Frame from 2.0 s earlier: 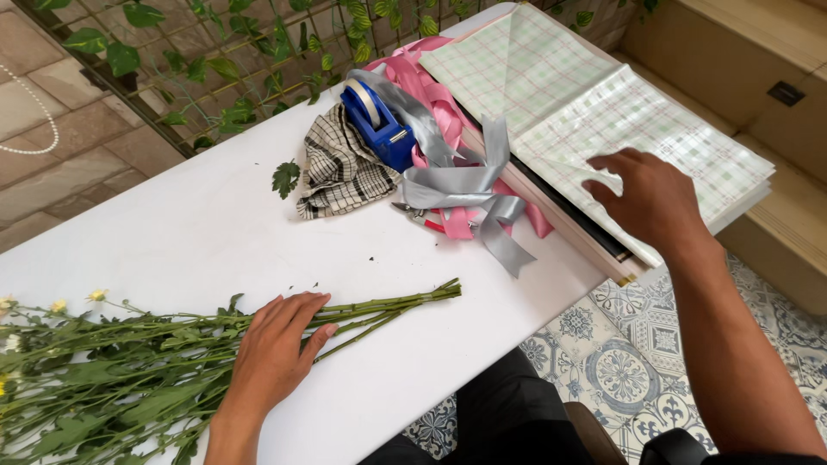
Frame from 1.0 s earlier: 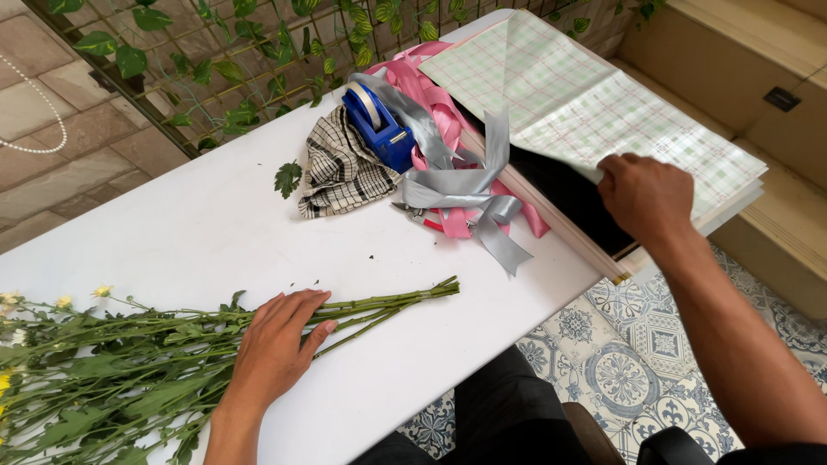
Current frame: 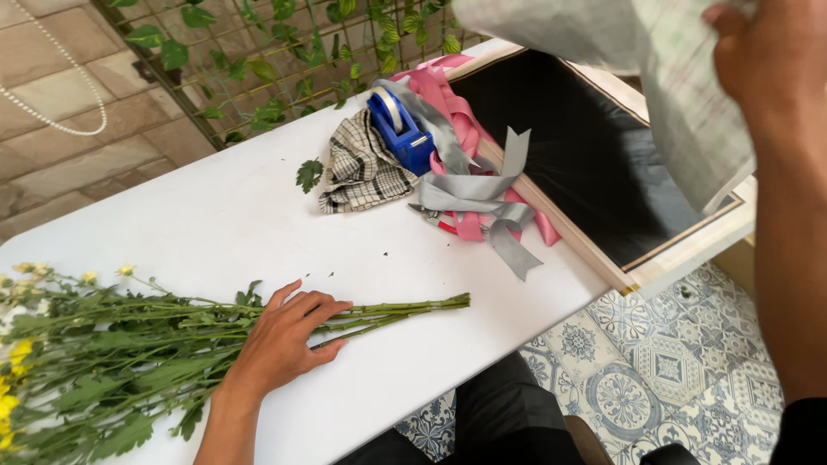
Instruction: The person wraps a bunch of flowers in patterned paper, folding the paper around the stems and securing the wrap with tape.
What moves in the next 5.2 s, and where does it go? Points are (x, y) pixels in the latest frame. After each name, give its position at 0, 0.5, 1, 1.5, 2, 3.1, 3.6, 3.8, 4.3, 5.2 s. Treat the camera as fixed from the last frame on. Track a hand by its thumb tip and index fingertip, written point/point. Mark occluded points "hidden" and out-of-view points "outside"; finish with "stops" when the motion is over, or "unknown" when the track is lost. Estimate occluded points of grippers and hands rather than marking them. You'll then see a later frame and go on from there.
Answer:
green and pink plaid wrapping paper: (659, 65) (618, 110) (542, 193) (361, 392) (410, 289) (317, 299) (321, 329) (317, 346) (263, 372) (237, 360)
bunch of yellow, white and purple flowers: (162, 349) (162, 349) (162, 349) (162, 349) (162, 349) (162, 349) (162, 349) (162, 349) (162, 349) (73, 368)
left hand: (341, 339)/(349, 304) (303, 365)/(315, 329) (322, 283)/(391, 292) (171, 315)/(266, 160) (217, 332)/(215, 228) (180, 334)/(158, 321) (239, 395)/(213, 362) (211, 396)/(195, 353) (137, 377)/(153, 333) (359, 354)/(347, 333)

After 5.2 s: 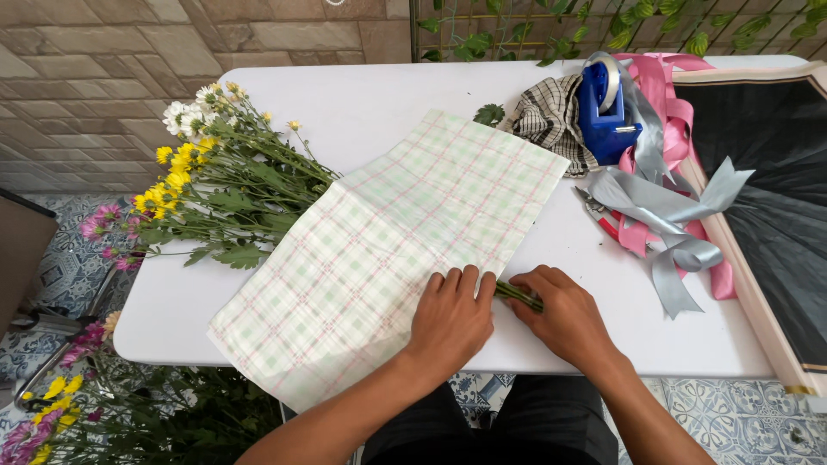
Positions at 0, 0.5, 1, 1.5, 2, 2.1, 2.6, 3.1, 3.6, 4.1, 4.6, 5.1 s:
green and pink plaid wrapping paper: (385, 252) (397, 246) (414, 332) (413, 321) (393, 303) (393, 301) (425, 313) (463, 354) (437, 333) (447, 283) (449, 242) (428, 269)
bunch of yellow, white and purple flowers: (258, 194) (269, 189) (308, 174) (308, 161) (305, 157) (306, 156) (299, 164) (306, 172) (303, 185) stops
left hand: (479, 303)/(482, 279) (452, 310)/(480, 280) (485, 440)/(496, 421) (476, 430)/(488, 395) (472, 367)/(492, 337) (478, 366)/(494, 338) (369, 272)/(365, 229) (389, 306)/(404, 292) (331, 293)/(349, 276) (321, 292)/(317, 248) (320, 277)/(306, 227) (299, 265)/(305, 238)
right hand: (514, 304)/(516, 284) (531, 247)/(532, 230) (554, 164)/(534, 159) (511, 132)/(520, 109) (505, 127)/(521, 101) (505, 130)/(520, 106) (509, 146)/(515, 123) (512, 165)/(517, 146) (554, 302)/(551, 271) (554, 275)/(569, 226) (576, 226)/(598, 186) (549, 252)/(556, 194)

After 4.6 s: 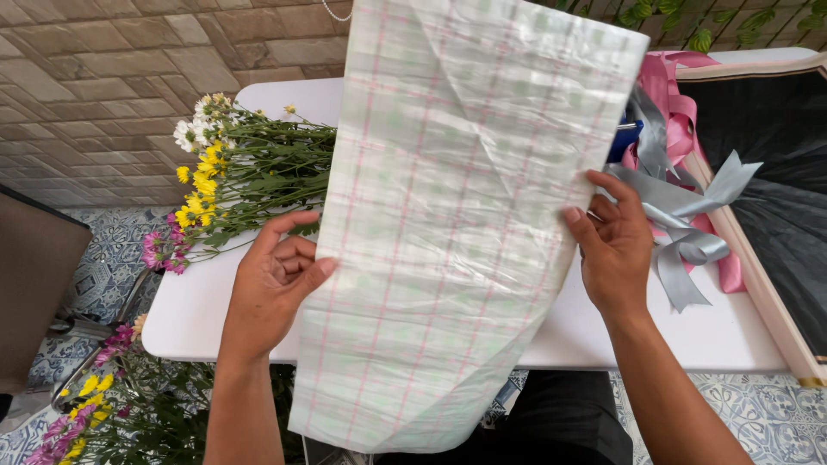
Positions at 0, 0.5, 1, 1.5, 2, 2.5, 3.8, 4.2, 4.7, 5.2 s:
green and pink plaid wrapping paper: (452, 232) (432, 256) (435, 233) (445, 218) (428, 212) (428, 238) (446, 278) (442, 280) (430, 295) (394, 262)
bunch of yellow, white and purple flowers: (271, 174) (271, 174) (271, 174) (271, 174) (271, 174) (271, 174) (310, 171) (311, 158) (313, 127) (334, 104)
left hand: (332, 265)/(319, 220) (311, 252)/(317, 228) (329, 252)/(321, 201) (313, 184)/(302, 151) (261, 51)/(256, 54) (273, 216)/(276, 218) (440, 275)/(446, 260) (440, 274)/(450, 260) (431, 268)/(445, 244) (395, 230)/(390, 208)
right hand: (576, 216)/(596, 176) (549, 239)/(554, 184) (592, 214)/(608, 154) (615, 168)/(628, 122) (558, 177)/(571, 105) (497, 321)/(485, 320) (497, 173)/(483, 138) (485, 155)/(473, 120) (469, 127)/(460, 92) (456, 182)/(453, 147)

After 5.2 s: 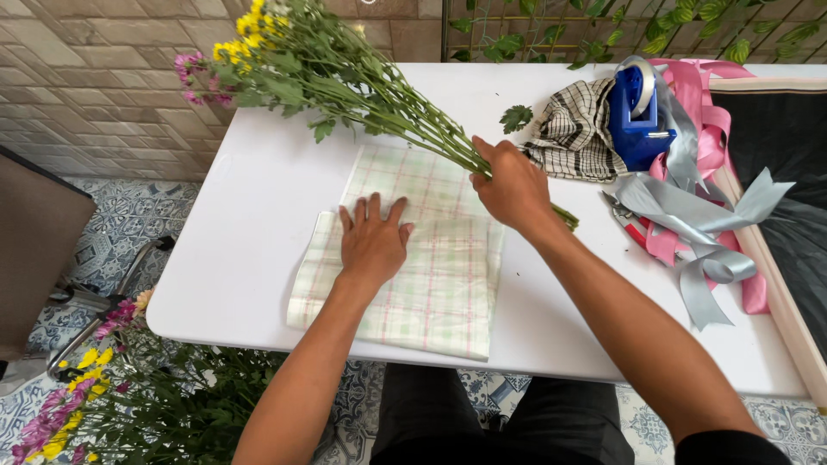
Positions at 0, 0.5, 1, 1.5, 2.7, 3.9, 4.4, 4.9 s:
green and pink plaid wrapping paper: (407, 258) (385, 247) (378, 246) (361, 230) (381, 242) (376, 244) (394, 235) (426, 216)
bunch of yellow, white and purple flowers: (355, 90) (366, 117) (366, 119) (369, 117) (343, 137) (333, 145) (340, 140) (327, 117)
left hand: (410, 226)/(406, 203) (371, 230)/(356, 209) (357, 221)/(346, 201) (407, 221)/(388, 198) (399, 258)/(391, 246) (298, 274)/(265, 265) (309, 246)/(253, 210) (409, 181)/(409, 162)
right hand: (478, 181)/(477, 144) (472, 203)/(479, 165) (471, 208)/(483, 169) (473, 209)/(485, 170) (404, 256)/(409, 212) (392, 262)/(384, 242) (392, 263)/(385, 248) (409, 276)/(415, 274)

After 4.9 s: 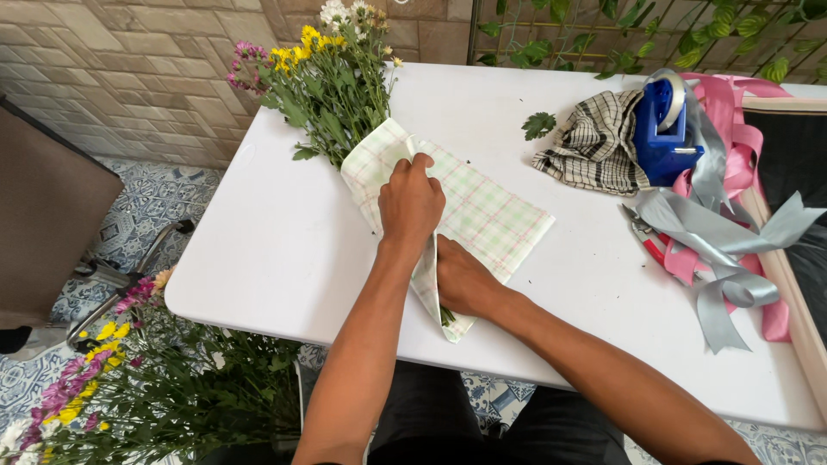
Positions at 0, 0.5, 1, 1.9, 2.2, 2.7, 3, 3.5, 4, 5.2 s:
green and pink plaid wrapping paper: (439, 220) (432, 230) (425, 224) (436, 222) (453, 232) (442, 232) (434, 240) (460, 241) (481, 264) (480, 271)
bunch of yellow, white and purple flowers: (349, 116) (362, 134) (343, 118) (346, 109) (352, 117) (361, 130) (361, 144) (386, 138) (400, 141) (369, 161)
left hand: (425, 184)/(427, 165) (374, 185)/(369, 172) (376, 159)/(367, 144) (420, 208)/(423, 197) (438, 216)/(439, 203) (413, 262)/(436, 230) (388, 287)/(385, 284) (469, 300)/(473, 304) (443, 232)/(452, 209) (425, 224)/(455, 187)
right hand: (419, 279)/(424, 276) (419, 289)/(422, 272) (423, 274)/(435, 280) (431, 278)/(446, 279) (457, 287)/(472, 286) (455, 284)/(460, 281) (432, 275)/(448, 237) (515, 248)/(506, 216) (541, 259)/(532, 230) (537, 272)/(524, 238)

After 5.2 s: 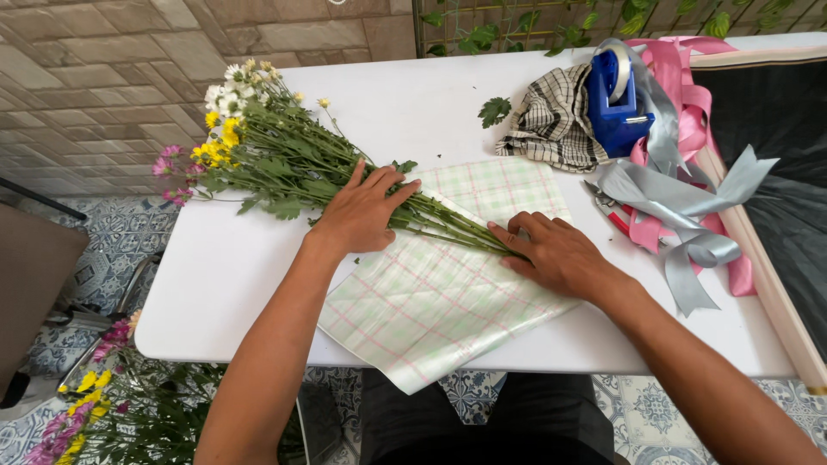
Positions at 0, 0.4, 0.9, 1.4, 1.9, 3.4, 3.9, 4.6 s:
green and pink plaid wrapping paper: (439, 271) (439, 271) (439, 271) (439, 271) (439, 271) (443, 284) stops
left hand: (391, 230)/(415, 188) (427, 203)/(418, 189) (435, 196)/(438, 186) (448, 215)/(450, 212) (446, 214)/(445, 210) (438, 186)/(424, 196) (429, 179)/(415, 165) (468, 272)/(488, 235)
right hand: (508, 262)/(492, 229) (502, 265)/(489, 228) (502, 263)/(489, 231) (498, 349)/(489, 302) (516, 293)/(512, 250) (497, 287)/(479, 264) (499, 291)/(478, 274) (494, 327)/(476, 282)

